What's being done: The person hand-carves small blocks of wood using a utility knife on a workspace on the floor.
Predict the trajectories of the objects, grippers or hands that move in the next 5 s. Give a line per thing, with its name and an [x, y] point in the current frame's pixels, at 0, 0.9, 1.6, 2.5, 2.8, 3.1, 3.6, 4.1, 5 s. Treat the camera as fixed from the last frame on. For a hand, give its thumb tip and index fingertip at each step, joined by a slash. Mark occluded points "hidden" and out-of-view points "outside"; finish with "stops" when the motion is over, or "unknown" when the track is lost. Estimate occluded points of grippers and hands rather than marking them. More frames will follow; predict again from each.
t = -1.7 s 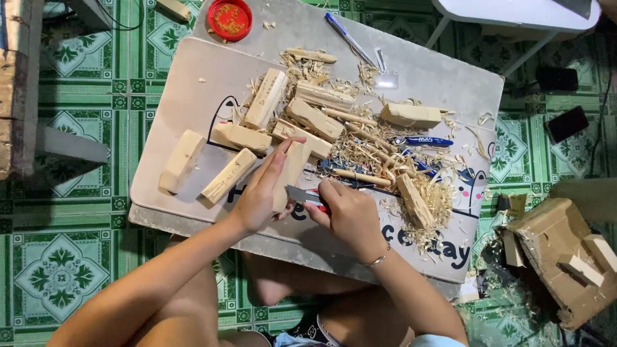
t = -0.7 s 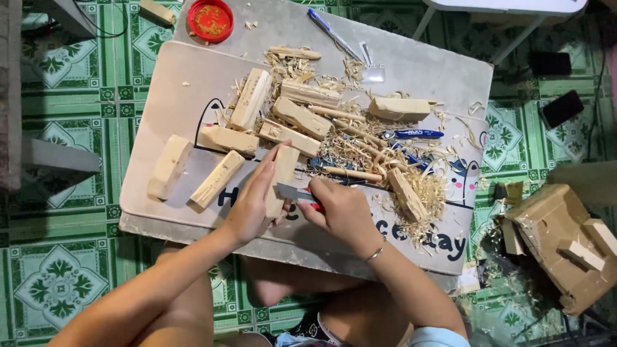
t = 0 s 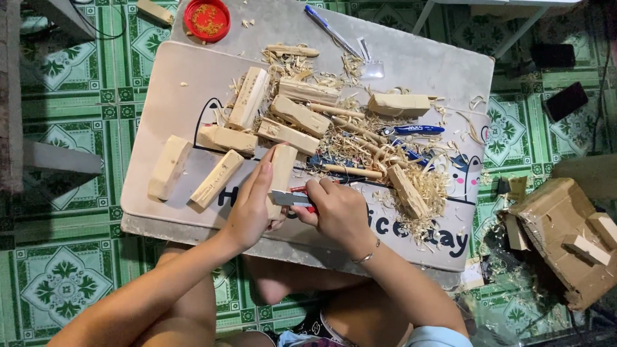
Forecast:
pale wooden block: [279, 180] [282, 184] [281, 179] [284, 179] [285, 180] [287, 183] [287, 187] [289, 189] [301, 213]
red utility knife: [296, 200] [309, 181] [296, 197] [302, 196] [303, 194] [306, 195] [309, 191] [310, 188] [320, 179]
left hand: [265, 166]/[289, 147] [273, 167]/[289, 153] [265, 160]/[289, 156] [270, 155]/[297, 144] [272, 154]/[298, 144] [270, 162]/[298, 149] [269, 166]/[300, 156] [272, 168]/[301, 160] [311, 203]/[338, 193]
right hand: [292, 210]/[313, 198] [305, 200]/[311, 179] [290, 209]/[313, 199] [297, 205]/[319, 196] [298, 202]/[322, 193] [299, 202]/[324, 194] [301, 200]/[324, 191] [303, 196]/[325, 187] [358, 163]/[357, 171]

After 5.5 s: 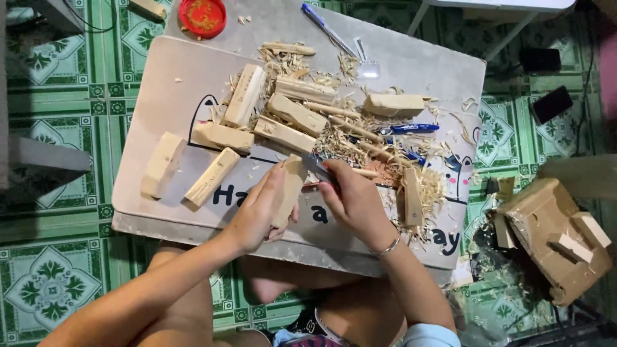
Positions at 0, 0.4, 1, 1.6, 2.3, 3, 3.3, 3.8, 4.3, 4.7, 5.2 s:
pale wooden block: [288, 191] [280, 184] [292, 192] [281, 187] [277, 177] [281, 179] [297, 203] [280, 181] [278, 177] [283, 179] [286, 186]
red utility knife: [322, 173] [308, 189] [322, 180] [342, 170] [298, 206] [297, 205] [327, 166] [294, 211] [293, 206] [308, 200] [317, 183]
left hand: [275, 168]/[301, 158] [267, 165]/[290, 154] [292, 184]/[315, 175] [279, 176]/[287, 165] [257, 158]/[285, 154] [266, 162]/[290, 157] [279, 190]/[308, 195] [260, 163]/[285, 155] [261, 161]/[289, 162] [265, 166]/[296, 175] [277, 174]/[293, 164]
right hand: [320, 184]/[322, 163] [304, 199]/[321, 189] [330, 177]/[334, 182] [330, 184]/[342, 155] [298, 221]/[303, 194] [294, 213]/[314, 204] [321, 179]/[335, 177] [292, 221]/[308, 211] [291, 214]/[311, 203] [298, 206]/[313, 197] [313, 195]/[324, 181]

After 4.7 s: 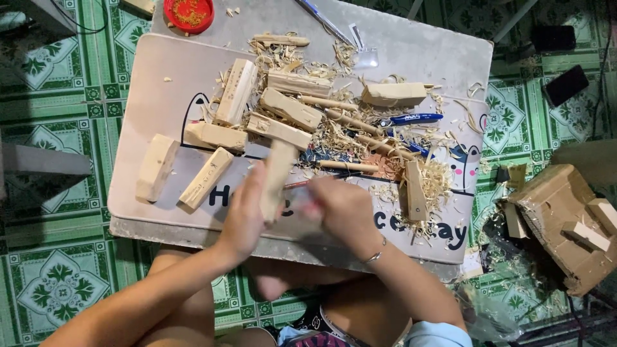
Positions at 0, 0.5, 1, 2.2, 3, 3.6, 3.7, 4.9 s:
pale wooden block: [277, 179] [280, 186] [270, 183] [284, 195] [274, 184] [268, 175] [268, 174] [254, 169]
red utility knife: [305, 200] [314, 181] [289, 213] [307, 187] [305, 193] [292, 207] [291, 206] [286, 198]
left hand: [257, 167]/[290, 174] [269, 175]/[287, 163] [245, 167]/[278, 162] [269, 175]/[298, 203] [254, 166]/[283, 159] [248, 155]/[279, 158] [248, 155]/[279, 158] [232, 169]/[268, 185]
right hand: [294, 206]/[310, 196] [310, 193]/[322, 179] [289, 224]/[307, 208] [301, 198]/[323, 189] [303, 207]/[315, 192] [287, 217]/[310, 203] [287, 217]/[309, 202] [291, 214]/[292, 184]

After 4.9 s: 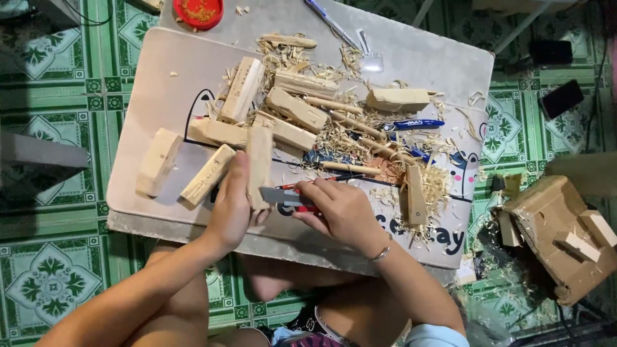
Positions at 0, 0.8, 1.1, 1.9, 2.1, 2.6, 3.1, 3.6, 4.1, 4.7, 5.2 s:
pale wooden block: [259, 168] [284, 192] [269, 185] [276, 189] [280, 191] [286, 199] [290, 208] [272, 185] [272, 181] [276, 185] [285, 189]
red utility knife: [290, 199] [336, 165] [290, 191] [297, 192] [299, 192] [327, 169] [323, 161] [309, 182] [292, 209] [297, 207] [331, 176]
left hand: [238, 167]/[272, 185] [284, 186]/[298, 169] [256, 153]/[288, 143] [260, 169]/[287, 184] [265, 167]/[290, 191] [272, 167]/[297, 209] [285, 190]/[307, 217] [266, 164]/[281, 168] [249, 163]/[278, 169] [259, 165]/[289, 172] [265, 171]/[289, 173]
right hand: [294, 214]/[297, 184] [339, 173]/[327, 151] [296, 205]/[298, 177] [295, 205]/[316, 196] [295, 202]/[321, 196] [322, 185]/[336, 186] [323, 173]/[333, 172] [309, 193]/[323, 186] [291, 222]/[307, 205] [290, 220]/[312, 203] [325, 188]/[336, 181]

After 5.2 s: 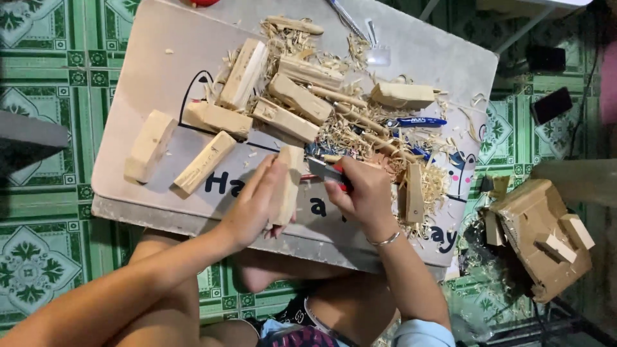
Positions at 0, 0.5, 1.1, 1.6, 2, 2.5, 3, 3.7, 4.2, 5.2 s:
pale wooden block: [285, 185] [279, 179] [282, 182] [293, 189] [278, 175] [303, 202] [284, 183] [299, 202] [279, 185] [263, 170]
red utility knife: [331, 173] [299, 203] [300, 197] [324, 181] [303, 196] [364, 149] [314, 184] [392, 140] [324, 169] [282, 204]
left hand: [267, 166]/[290, 168] [266, 165]/[286, 156] [268, 165]/[298, 167] [278, 174]/[304, 169] [260, 159]/[285, 151] [289, 186]/[307, 175] [272, 172]/[296, 175] [282, 190]/[300, 195] [275, 158]/[295, 183] [244, 138]/[280, 127]
right hand: [325, 185]/[335, 178] [295, 214]/[316, 198] [296, 206]/[318, 192] [317, 192]/[329, 186] [299, 206]/[324, 198] [358, 150]/[359, 165] [309, 195]/[331, 185] [382, 143]/[386, 158] [320, 178]/[330, 169] [282, 217]/[301, 200]

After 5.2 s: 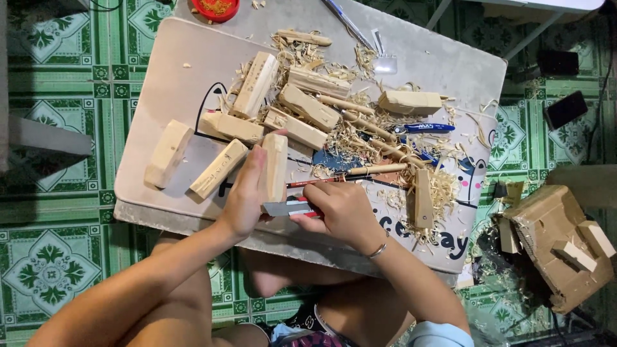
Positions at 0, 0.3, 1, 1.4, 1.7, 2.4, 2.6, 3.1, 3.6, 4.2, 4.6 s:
pale wooden block: [274, 173] [278, 173] [279, 176] [282, 173] [296, 188] [283, 178] [289, 186] [285, 181] [306, 210] [288, 188] [293, 191]
red utility knife: [292, 207] [294, 205] [305, 194] [296, 206] [326, 177] [297, 205] [310, 190] [299, 203] [341, 156] [307, 186] [310, 189]
left hand: [256, 143]/[289, 133] [254, 151]/[296, 162] [257, 156]/[286, 150] [259, 152]/[294, 156] [279, 174]/[309, 168] [264, 160]/[297, 160] [274, 169]/[301, 167] [266, 165]/[294, 164] [297, 186]/[326, 179] [274, 167]/[303, 185] [281, 170]/[303, 162]
right hand: [291, 219]/[310, 203] [290, 216]/[313, 201] [303, 205]/[319, 194] [293, 216]/[316, 203] [322, 189]/[338, 183] [292, 216]/[317, 200] [303, 202]/[323, 187] [296, 212]/[317, 200] [334, 164]/[346, 167] [303, 198]/[321, 187] [308, 198]/[327, 190]

